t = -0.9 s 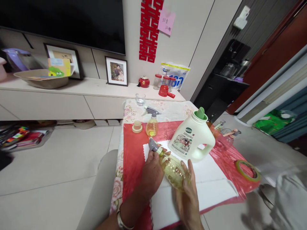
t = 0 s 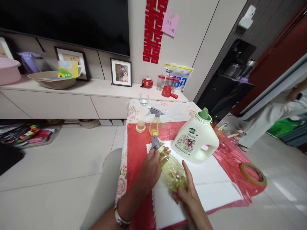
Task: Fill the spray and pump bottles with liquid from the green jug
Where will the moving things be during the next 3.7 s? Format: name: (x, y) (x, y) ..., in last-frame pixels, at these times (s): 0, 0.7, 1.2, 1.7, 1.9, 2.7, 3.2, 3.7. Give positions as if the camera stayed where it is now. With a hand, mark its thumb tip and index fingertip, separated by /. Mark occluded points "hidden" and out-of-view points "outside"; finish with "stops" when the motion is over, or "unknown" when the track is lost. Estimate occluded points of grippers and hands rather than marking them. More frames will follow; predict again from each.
yellow translucent spray bottle body: (174, 173) (175, 171) (170, 173) (169, 166) (164, 154) (157, 142) (165, 128) (165, 124)
gray and pale green spray head: (157, 144) (157, 143) (157, 144) (161, 138) (165, 132) (171, 133) (172, 118) (169, 113)
left hand: (160, 148)/(163, 148) (161, 147)/(163, 146) (161, 149)/(163, 147) (171, 170)/(166, 148) (169, 161)/(164, 139) (162, 158)/(153, 143) (156, 161)/(156, 146) (156, 161)/(157, 147)
right hand: (179, 179)/(183, 164) (178, 183)/(185, 166) (173, 184)/(180, 167) (179, 174)/(172, 165) (176, 176)/(177, 166) (172, 135)/(172, 134) (173, 120)/(175, 119) (167, 118)/(172, 114)

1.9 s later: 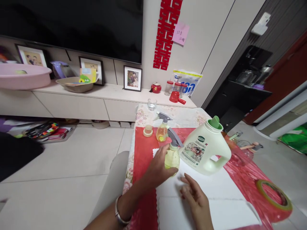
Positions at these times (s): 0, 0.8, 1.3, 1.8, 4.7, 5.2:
yellow translucent spray bottle body: (172, 161) (169, 148) (175, 135) (175, 131) stops
gray and pale green spray head: (174, 139) (183, 140) (183, 125) (180, 120) stops
pink translucent spray bottle body: (246, 156) (246, 156) (246, 156) (246, 156) (185, 202) (192, 192)
gray and pink spray head: (255, 146) (255, 146) (255, 146) (255, 146) (183, 156) (182, 150)
left hand: (176, 169)/(172, 146) (168, 164)/(160, 149) (162, 167)/(162, 152) (162, 167)/(163, 153) (191, 171)/(189, 168) (189, 165)/(187, 158)
right hand: (183, 186)/(184, 175) (180, 142)/(180, 141) (181, 127)/(183, 125) (175, 124)/(181, 120) (197, 211)/(183, 177) (197, 201)/(195, 172)

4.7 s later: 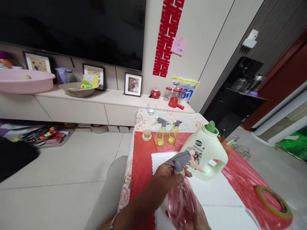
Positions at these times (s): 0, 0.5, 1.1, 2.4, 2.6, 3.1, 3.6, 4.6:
pink translucent spray bottle body: (182, 203) (189, 194) (210, 202) (244, 136) (241, 135) (241, 131) (240, 129) (235, 123)
gray and pink spray head: (181, 160) (181, 154) (158, 139) (168, 153) stops
left hand: (188, 173)/(186, 171) (187, 167)/(184, 161) (163, 144)/(161, 141) (170, 158)/(170, 154) stops
right hand: (195, 215)/(181, 182) (195, 205)/(193, 176) (218, 213)/(219, 192) (240, 144)/(245, 123) (241, 141)/(242, 121) (237, 136)/(238, 118) (242, 136)/(235, 116) (243, 129)/(222, 112)

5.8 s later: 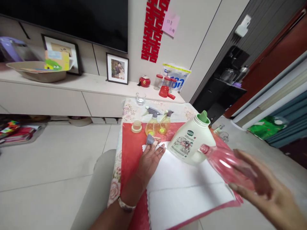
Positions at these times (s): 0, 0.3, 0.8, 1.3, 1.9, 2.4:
pink translucent spray bottle body: (229, 167) (206, 180) (190, 174) (185, 174) (179, 173) (175, 174)
gray and pink spray head: (151, 141) (150, 139) (166, 148) (166, 148) (159, 146) (157, 147)
left hand: (156, 144)/(154, 142) (154, 142)/(152, 139) (171, 153)/(170, 148) (170, 154)/(172, 151) (163, 152)/(163, 150) (162, 152)/(162, 148)
right hand: (234, 176)/(237, 149) (206, 189)/(212, 167) (190, 185)/(197, 163) (184, 185)/(192, 163) (199, 174)/(189, 164) (186, 177)/(188, 165)

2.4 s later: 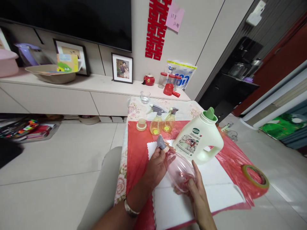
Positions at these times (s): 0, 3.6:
pink translucent spray bottle body: (180, 172) (162, 138)
gray and pink spray head: (162, 144) (166, 123)
gray and pale green spray head: (227, 127) (204, 175)
left hand: (167, 149)/(167, 146) (209, 184)/(217, 176)

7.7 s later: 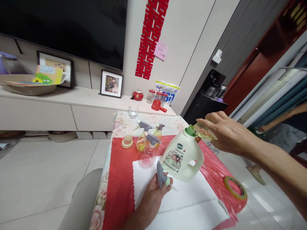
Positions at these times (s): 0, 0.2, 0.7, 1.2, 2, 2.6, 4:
yellow translucent spray bottle body: (204, 132) (204, 131) (204, 128) (204, 125) (216, 179) (204, 207) (175, 192)
gray and pale green spray head: (163, 176) (163, 176) (163, 176) (163, 176) (155, 168) stops
left hand: (168, 183)/(166, 174) (169, 184)/(166, 174) (169, 185)/(166, 175) (169, 184)/(167, 174) (160, 175)/(158, 170) (159, 174)/(157, 169) (161, 173)/(159, 168)
right hand: (216, 134)/(197, 123) (217, 131)/(197, 121) (217, 127)/(196, 120) (216, 126)/(197, 121) (214, 186)/(208, 157) (208, 216)/(201, 188) (191, 205)/(192, 183)

